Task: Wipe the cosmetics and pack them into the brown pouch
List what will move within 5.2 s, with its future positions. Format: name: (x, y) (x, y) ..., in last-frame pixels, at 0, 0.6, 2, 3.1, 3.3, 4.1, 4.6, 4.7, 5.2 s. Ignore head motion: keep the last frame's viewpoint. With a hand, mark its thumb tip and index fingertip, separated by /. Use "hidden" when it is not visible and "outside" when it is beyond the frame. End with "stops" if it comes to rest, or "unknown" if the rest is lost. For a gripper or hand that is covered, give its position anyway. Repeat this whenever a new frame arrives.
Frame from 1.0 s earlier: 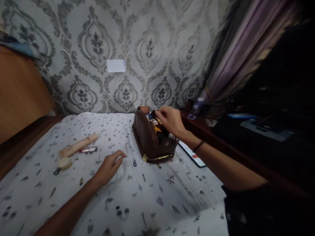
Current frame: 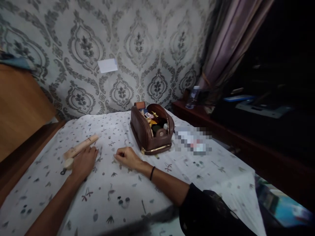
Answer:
white wipe: hidden (116, 156) (110, 161) (106, 153) (103, 153) (107, 154) (102, 156) (99, 155) (117, 154)
red lip gloss tube: hidden (117, 148) (116, 150) (114, 152) (114, 151) (116, 154) (113, 154) (113, 154) (122, 152)
left hand: (97, 150)/(94, 153) (115, 146)/(115, 147) (112, 151)/(110, 154) (107, 150)/(105, 154) (104, 150)/(105, 147) (107, 152)/(109, 153) (99, 154)/(103, 155) (98, 152)/(102, 150) (114, 152)/(119, 149)
right hand: (114, 156)/(118, 161) (115, 154)/(114, 150) (116, 150)/(119, 148) (115, 153)/(117, 151) (116, 153)/(117, 149) (117, 157)/(115, 150) (117, 157)/(115, 154) (117, 157)/(114, 153) (117, 159)/(114, 144)

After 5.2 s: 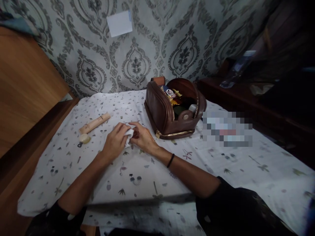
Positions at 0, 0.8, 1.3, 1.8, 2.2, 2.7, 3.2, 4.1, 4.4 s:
white wipe: (129, 136) (117, 135) (112, 141) (126, 139) (112, 142) (127, 139) (111, 143) (110, 143) (113, 141)
red lip gloss tube: (134, 134) (127, 134) (124, 135) (133, 135) (124, 137) (133, 136) (124, 141) (124, 143) (126, 140)
left hand: (126, 133)/(132, 130) (113, 135)/(118, 130) (110, 143)/(110, 144) (123, 138)/(128, 135) (110, 142)/(114, 139) (124, 137)/(129, 134) (108, 144)/(113, 142) (109, 142)/(112, 139) (113, 139)/(116, 137)
right hand: (129, 140)/(127, 124) (127, 138)/(129, 133) (128, 137)/(128, 129) (128, 140)/(129, 137) (125, 140)/(128, 135) (129, 141)/(123, 129) (127, 144)/(127, 139) (128, 145)/(124, 143) (126, 146)/(123, 142)

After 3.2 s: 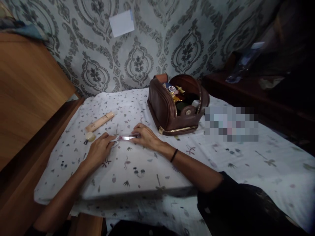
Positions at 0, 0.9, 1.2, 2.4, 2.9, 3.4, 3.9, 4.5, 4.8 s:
white wipe: (116, 140) (115, 139) (117, 137) (129, 141) (132, 142) (133, 143) (133, 144) (99, 123) (87, 134)
red lip gloss tube: (128, 138) (128, 139) (130, 137) (171, 80) hidden hidden hidden hidden hidden
left hand: (113, 141)/(117, 139) (114, 138)/(117, 136) (117, 135)/(120, 133) (134, 135)/(134, 137) (136, 138)/(137, 141) (137, 139)/(138, 142) (136, 139)/(138, 143) (97, 126)/(101, 125) (90, 136)/(88, 130)
right hand: (131, 140)/(131, 136) (132, 141)/(128, 139) (130, 142)/(127, 138) (162, 92)/(166, 89) (178, 83)/(176, 74) (173, 88)/(172, 84) (176, 85)/(176, 84) (144, 131)/(146, 134) (132, 139)/(133, 143)

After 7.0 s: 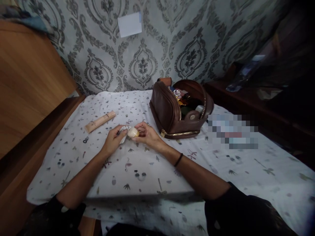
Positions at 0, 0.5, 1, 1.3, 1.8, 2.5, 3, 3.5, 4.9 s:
white wipe: (123, 134) (127, 132) (130, 132) (126, 133) (129, 141) hidden hidden hidden hidden
small cream and yellow jar: (133, 133) (131, 139) (138, 126) (136, 127) (138, 126) (276, 80) (266, 93) (271, 96) (292, 98)
left hand: (129, 129)/(129, 131) (130, 130)/(130, 135) (131, 135)/(135, 130) (128, 133)/(130, 130) (132, 133)/(133, 132) (193, 97)/(187, 105) (188, 102)/(181, 98) (187, 101)/(178, 100) (185, 116)/(184, 108)
right hand: (131, 141)/(135, 129) (130, 144)/(132, 139) (137, 131)/(138, 123) (137, 133)/(135, 126) (134, 134)/(134, 122) (252, 90)/(244, 84) (240, 102)/(234, 94) (241, 107)/(237, 96) (248, 109)/(244, 96)

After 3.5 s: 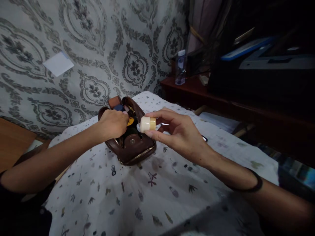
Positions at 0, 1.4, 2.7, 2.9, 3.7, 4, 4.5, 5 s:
small cream and yellow jar: (148, 125) (147, 129) (150, 134) (148, 135) (120, 128) (118, 134) hidden hidden
small gold bottle: hidden hidden hidden hidden (109, 126) (104, 124) (103, 124) (98, 131)
left hand: (125, 124)/(122, 123) (122, 144)/(126, 131) (126, 141)/(129, 131) (122, 137)/(124, 127) (104, 131)/(105, 126) (101, 128)/(101, 125) (100, 129)/(99, 126) (98, 133)/(101, 135)
right hand: (146, 131)/(143, 118) (145, 137)/(142, 122) (148, 143)/(144, 128) (145, 143)/(142, 128) (122, 132)/(121, 126) (120, 137)/(117, 131) (120, 138)/(118, 135) (117, 144)/(112, 133)

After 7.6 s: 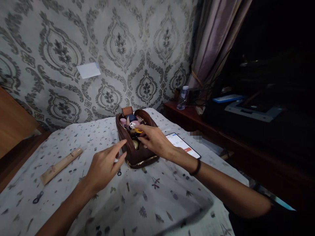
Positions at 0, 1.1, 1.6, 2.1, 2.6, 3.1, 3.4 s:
white wipe: hidden hidden hidden (57, 210) (68, 169) (79, 170) (75, 170)
beige cosmetic tube: (61, 166) (66, 162) (59, 172) (72, 205) (69, 199) (70, 204) (61, 213)
left hand: (124, 153)/(126, 141) (66, 164)/(63, 159) (66, 168)/(60, 162) (75, 181)/(75, 174) (61, 159)/(67, 159) (82, 169)/(82, 163) (76, 164)/(74, 163)

